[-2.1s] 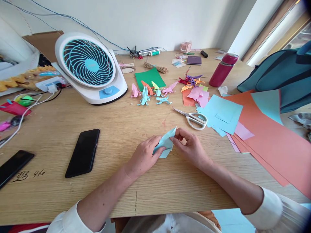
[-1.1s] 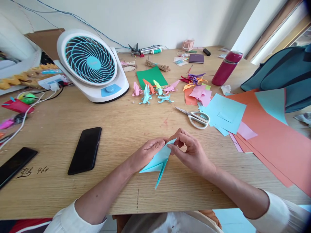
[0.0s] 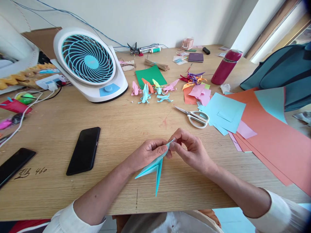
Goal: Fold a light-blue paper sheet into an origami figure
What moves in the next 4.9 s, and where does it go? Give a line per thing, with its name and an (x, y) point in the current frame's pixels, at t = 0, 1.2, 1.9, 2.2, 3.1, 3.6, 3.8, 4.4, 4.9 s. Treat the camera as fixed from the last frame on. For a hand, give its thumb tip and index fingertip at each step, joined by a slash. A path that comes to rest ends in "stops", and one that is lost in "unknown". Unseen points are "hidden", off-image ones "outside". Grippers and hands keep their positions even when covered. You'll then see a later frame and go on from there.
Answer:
light-blue folded origami paper: (158, 162) (156, 163) (156, 164) (156, 165) (158, 166) (167, 144) (168, 145) (168, 138) (167, 137)
left hand: (169, 147)/(172, 156) (170, 146)/(170, 155) (171, 147)/(171, 157) (172, 148)/(167, 159) (171, 147)/(170, 157) (166, 141)/(166, 124) (170, 148)/(166, 122) (168, 143)/(159, 120) (166, 141)/(168, 132)
right hand: (170, 143)/(172, 147) (170, 143)/(169, 147) (173, 141)/(172, 147) (170, 145)/(173, 146) (169, 145)/(172, 149) (184, 137)/(184, 138) (184, 140)/(184, 141) (182, 148)/(179, 147) (181, 151)/(177, 151)

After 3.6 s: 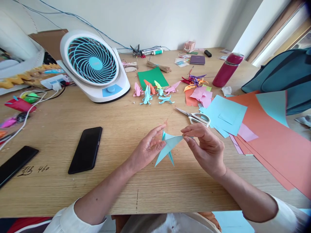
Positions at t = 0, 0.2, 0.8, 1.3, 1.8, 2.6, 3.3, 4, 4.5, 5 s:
light-blue folded origami paper: (169, 145) (170, 146) (169, 139) (168, 138) (169, 135) (167, 137) (165, 138) (168, 137) (171, 151) (171, 151)
left hand: (167, 142)/(167, 126) (171, 149)/(167, 124) (169, 144)/(160, 121) (167, 142)/(169, 133) (161, 138)/(169, 135) (162, 141)/(162, 145) (160, 141)/(159, 146) (161, 139)/(162, 145) (164, 144)/(166, 148) (167, 145)/(166, 147)
right hand: (186, 138)/(185, 139) (185, 141)/(185, 142) (183, 149)/(180, 148) (182, 152)/(178, 152) (182, 155)/(177, 155) (178, 155)/(173, 157) (173, 157)/(167, 158) (170, 156)/(165, 158) (173, 149)/(170, 146) (173, 143)/(176, 146)

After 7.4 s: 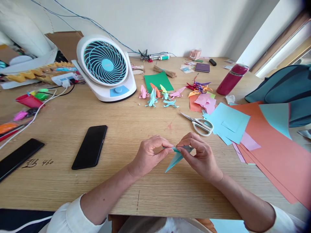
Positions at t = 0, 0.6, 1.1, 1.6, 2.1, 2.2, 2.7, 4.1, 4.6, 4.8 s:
light-blue folded origami paper: (177, 155) (175, 156) (174, 156) (177, 155) (178, 149) (179, 149) (176, 151) (178, 133) (178, 133) (176, 135)
left hand: (172, 150)/(174, 150) (172, 149)/(173, 153) (170, 150)/(170, 155) (170, 148)/(171, 151) (166, 142)/(166, 147) (166, 142)/(167, 146) (163, 145)/(165, 150) (173, 143)/(171, 139) (176, 149)/(175, 149) (176, 150)/(170, 152)
right hand: (179, 148)/(178, 150) (177, 149)/(176, 150) (177, 149)/(177, 152) (179, 148)/(179, 151) (182, 143)/(181, 144) (183, 143)/(182, 144) (180, 144)/(179, 147) (182, 136)/(179, 139) (177, 141)/(180, 147) (176, 142)/(178, 147)

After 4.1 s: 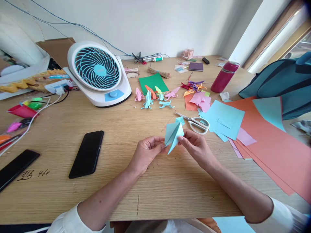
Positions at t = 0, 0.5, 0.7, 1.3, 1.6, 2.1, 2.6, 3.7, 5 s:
light-blue folded origami paper: (174, 134) (174, 134) (172, 136) (172, 144) (172, 147) (173, 145) (172, 144) (172, 144) (175, 148)
left hand: (169, 144)/(168, 140) (172, 150)/(172, 149) (173, 151)/(167, 153) (173, 158)/(167, 159) (169, 158)/(167, 151) (172, 161)/(178, 157) (175, 172)/(178, 156) (178, 188)/(182, 159) (174, 162)/(175, 147)
right hand: (178, 137)/(176, 140) (173, 142)/(177, 148) (171, 143)/(174, 147) (173, 141)/(178, 145) (171, 143)/(176, 146) (174, 144)/(171, 138) (181, 152)/(169, 145) (181, 152)/(170, 146) (178, 159)/(171, 140)

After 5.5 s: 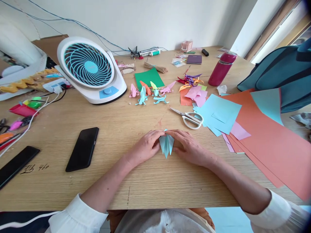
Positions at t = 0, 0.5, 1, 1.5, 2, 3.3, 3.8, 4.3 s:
light-blue folded origami paper: (166, 143) (168, 143) (167, 146) stops
left hand: (160, 142)/(169, 137) (159, 140)/(165, 139) (161, 145)/(169, 142) (161, 145)/(163, 141) (162, 147)/(167, 147) (167, 156)/(168, 146) (164, 154)/(169, 146) (163, 155)/(170, 146)
right hand: (177, 147)/(165, 132) (176, 143)/(167, 137) (173, 146)/(169, 146) (174, 148)/(171, 148) (175, 145)/(176, 149) (173, 144)/(172, 147) (172, 143)/(172, 142) (172, 142)/(170, 143)

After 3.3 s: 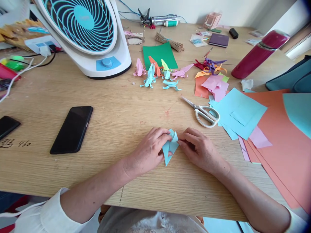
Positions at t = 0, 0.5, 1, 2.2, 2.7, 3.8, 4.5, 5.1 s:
left hand: (171, 153)/(174, 142) (168, 151)/(176, 143) (167, 153)/(177, 143) (166, 153)/(174, 145) (167, 152)/(174, 143) (164, 153)/(174, 142) (165, 145)/(176, 140) (163, 144)/(177, 137)
right hand: (181, 142)/(179, 145) (179, 139)/(180, 139) (179, 139)/(177, 139) (182, 138)/(173, 136) (181, 138)/(173, 136) (184, 153)/(173, 143) (185, 152)/(172, 143) (186, 151)/(172, 142)

